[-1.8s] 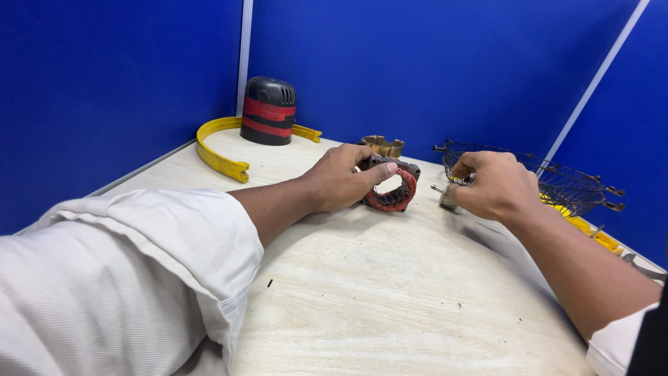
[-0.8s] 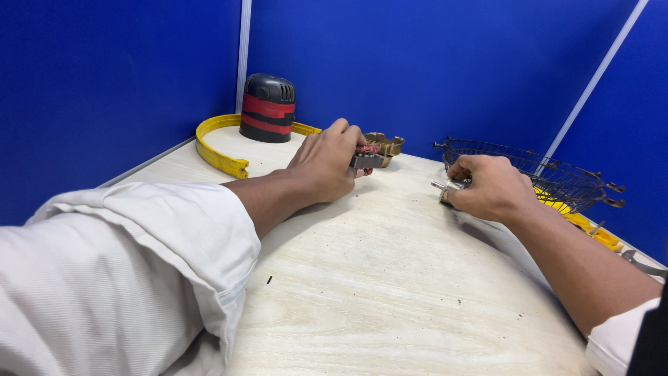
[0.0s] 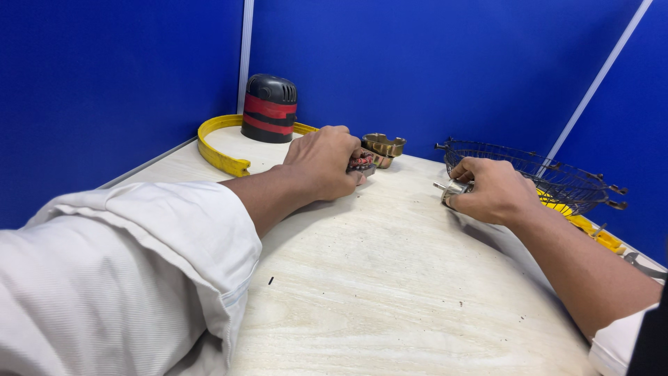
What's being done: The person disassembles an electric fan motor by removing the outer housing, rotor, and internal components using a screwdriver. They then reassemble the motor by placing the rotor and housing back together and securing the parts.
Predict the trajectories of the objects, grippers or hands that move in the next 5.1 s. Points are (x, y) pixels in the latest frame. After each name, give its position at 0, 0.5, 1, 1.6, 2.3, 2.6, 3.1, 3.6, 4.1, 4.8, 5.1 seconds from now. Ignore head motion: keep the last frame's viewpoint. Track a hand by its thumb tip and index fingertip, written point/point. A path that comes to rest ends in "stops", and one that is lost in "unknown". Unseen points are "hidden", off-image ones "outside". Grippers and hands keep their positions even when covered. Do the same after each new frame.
motor stator with red windings: (357, 165) (342, 150) (333, 149) (311, 147) stops
silver rotor with shaft: (454, 191) (457, 194) (458, 193) (448, 192) (382, 166) (378, 161) (379, 165) (379, 168) hidden hidden hidden
black motor housing with red tape: (269, 108) (269, 108) (269, 108) (269, 108) (248, 104) (252, 104) (266, 112) (318, 106) (388, 165) (389, 172) (389, 172)
small black knob: hidden hidden hidden hidden hidden hidden hidden (310, 81) (330, 102) (357, 129) (370, 142)
left hand: (364, 183)/(351, 166) (349, 165)/(332, 148) (331, 156)/(319, 140) (261, 112)/(244, 102) (253, 85)/(229, 75) (250, 91)/(234, 73) (264, 97)/(258, 89) (313, 87)/(308, 75) (363, 134)/(359, 137) (368, 132)/(356, 153) (365, 125)/(357, 157)
right hand: (458, 206)/(458, 179) (460, 207)/(461, 181) (465, 214)/(476, 188) (502, 223)/(499, 221) (419, 191)/(422, 186) (410, 187)/(417, 179) (409, 194)/(418, 177) (392, 181)/(403, 148) (391, 180)/(408, 137) (391, 194)/(415, 143) (391, 194)/(414, 143)

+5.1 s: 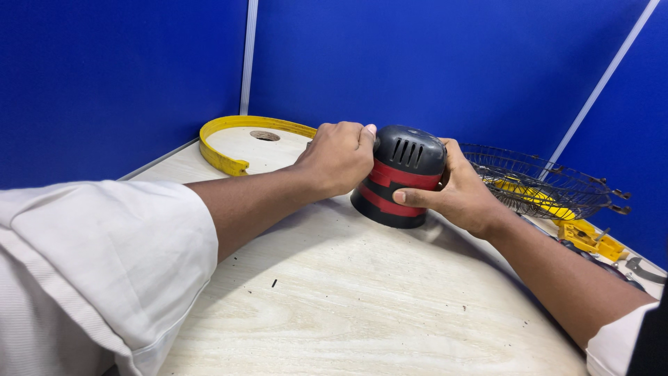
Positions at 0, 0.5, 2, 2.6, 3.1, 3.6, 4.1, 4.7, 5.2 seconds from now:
black motor housing with red tape: (398, 176) (399, 177) (392, 168) (390, 164) (413, 142) (375, 151) (367, 145) (364, 147) (333, 139)
small black knob: (376, 143) (367, 140) hidden hidden (404, 91) (416, 153) (410, 174) (405, 169) (376, 180)
left hand: (371, 125)/(363, 159) (382, 137)/(368, 153) (358, 107)/(362, 141) (349, 113)/(353, 144) (387, 104)/(345, 123) (398, 151)/(383, 149) (398, 172)/(388, 182) (389, 176)/(374, 167) (359, 157)/(339, 157)
right hand: (397, 197)/(421, 144) (398, 199)/(422, 144) (383, 194)/(418, 115) (374, 188)/(410, 113) (395, 157)/(444, 117) (394, 168)/(422, 143) (399, 180)/(417, 199) (388, 173)/(404, 191) (364, 188)/(375, 193)

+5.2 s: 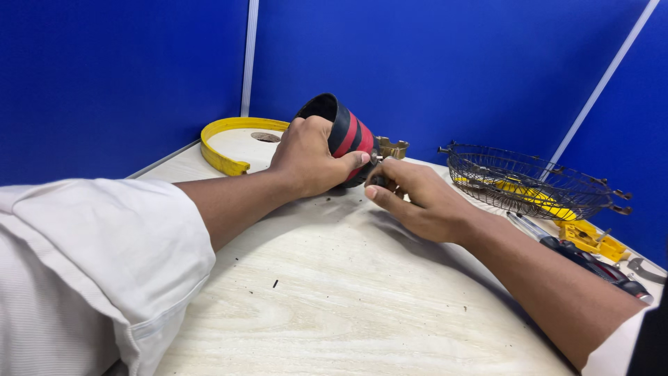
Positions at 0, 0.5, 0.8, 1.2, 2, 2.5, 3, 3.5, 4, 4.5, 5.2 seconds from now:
black motor housing with red tape: (336, 140) (345, 143) (349, 145) (349, 146) (349, 147) (349, 146) (355, 147) (355, 147) (355, 148) (368, 147) (412, 140)
small black knob: (379, 181) (414, 176) (430, 176) (432, 179) (456, 196) (470, 206) hidden hidden hidden hidden hidden
left hand: (362, 159)/(343, 158) (366, 154)/(346, 155) (366, 144)/(349, 145) (366, 146)/(349, 146) (365, 147)/(349, 148) (367, 149)/(351, 150) (389, 164)/(371, 167) (398, 169)/(370, 169) (397, 174)/(375, 171) (396, 203)/(377, 187) (406, 197)/(370, 90)
right hand: (367, 189)/(378, 194) (406, 186)/(404, 179) (425, 181)/(425, 178) (429, 183)/(431, 178) (458, 193)/(477, 202) (463, 199)/(480, 200) (397, 165)/(399, 170) (401, 170)/(405, 174) (399, 176)/(409, 176) (421, 146)/(415, 138) (453, 156)/(412, 139)

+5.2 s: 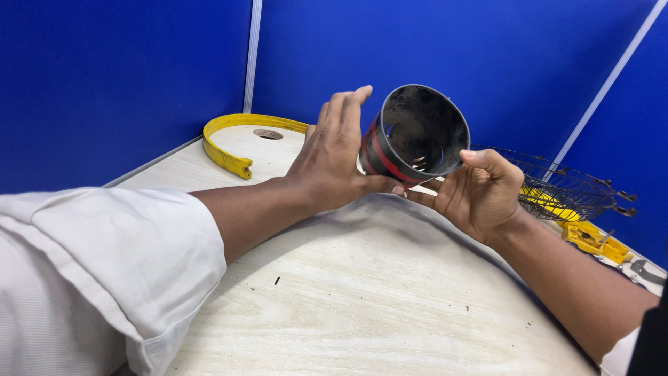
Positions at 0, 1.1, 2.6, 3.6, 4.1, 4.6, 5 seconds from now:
black motor housing with red tape: (414, 138) (395, 141) (288, 119) (272, 118) (272, 118) (272, 118) (266, 114)
small black knob: hidden hidden hidden (378, 195) (359, 162) hidden hidden
left hand: (407, 196)/(372, 86) (381, 126)/(368, 93) (308, 142)/(257, 79) (357, 170)/(360, 157) (363, 173)/(370, 160) (290, 154)/(299, 145) (283, 158)/(293, 153)
right hand: (455, 154)/(414, 137) (447, 149)/(429, 133) (458, 194)/(456, 185) (386, 200)/(384, 195) (386, 180)/(381, 183) (400, 189)/(397, 185) (403, 193)/(398, 189)

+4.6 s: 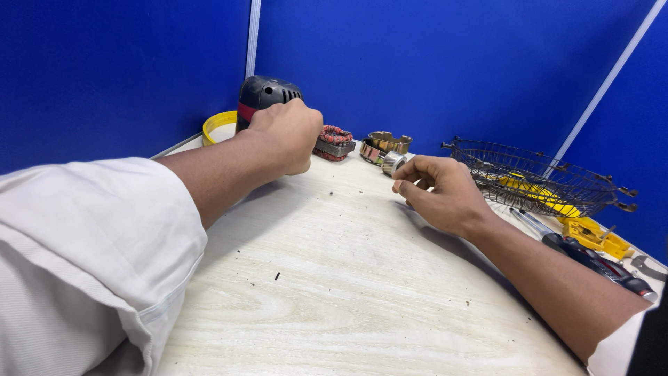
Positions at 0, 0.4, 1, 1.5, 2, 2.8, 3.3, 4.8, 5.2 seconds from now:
motor stator with red windings: (333, 143) (333, 143) (333, 143) (333, 143) (333, 143) (333, 143) (333, 141) (352, 163) (353, 161)
silver rotor with shaft: (395, 164) (395, 164) (395, 164) (395, 164) (395, 164) (396, 164) (395, 163) (398, 176) (395, 182)
black motor housing with red tape: (269, 113) (266, 112) (253, 107) (252, 106) stops
left hand: (290, 152)/(299, 143) (283, 156)/(293, 151) (282, 167)/(277, 161) (282, 165)/(274, 156) (296, 163)/(281, 155) (302, 168)/(286, 160) (315, 159)/(301, 147) (363, 185)/(335, 138) (358, 182)/(332, 153)
right hand: (400, 187)/(397, 183) (402, 191)/(398, 186) (402, 195)/(398, 191) (402, 197)/(398, 193) (423, 186)/(418, 182) (441, 190)/(435, 186) (437, 187)/(435, 181) (448, 201)/(441, 198) (450, 203)/(439, 202)

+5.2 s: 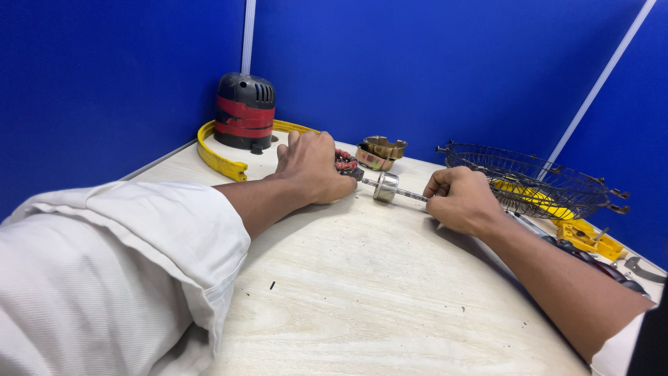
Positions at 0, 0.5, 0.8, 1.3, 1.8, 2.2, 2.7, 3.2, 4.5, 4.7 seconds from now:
motor stator with red windings: (344, 167) (346, 145) (345, 155) (339, 158) (334, 155) (320, 147) stops
silver rotor with shaft: (386, 188) (386, 189) (386, 189) (386, 190) (403, 182) (421, 181) (425, 183) stops
left hand: (351, 187)/(325, 159) (365, 157)/(328, 140) (362, 160)/(336, 147) (350, 161)/(331, 133) (345, 162)/(326, 134) (328, 154)/(313, 136) (350, 167)/(358, 126) (391, 190)/(385, 166) (395, 186)/(382, 177) (394, 190)/(381, 177)
right hand: (441, 207)/(431, 206) (440, 205)/(429, 206) (440, 206)/(429, 207) (408, 207)/(417, 204) (423, 195)/(428, 193) (438, 194)/(448, 193) (442, 195)/(451, 194) (450, 194)/(460, 196) (442, 201)/(457, 200) (441, 199)/(456, 200)

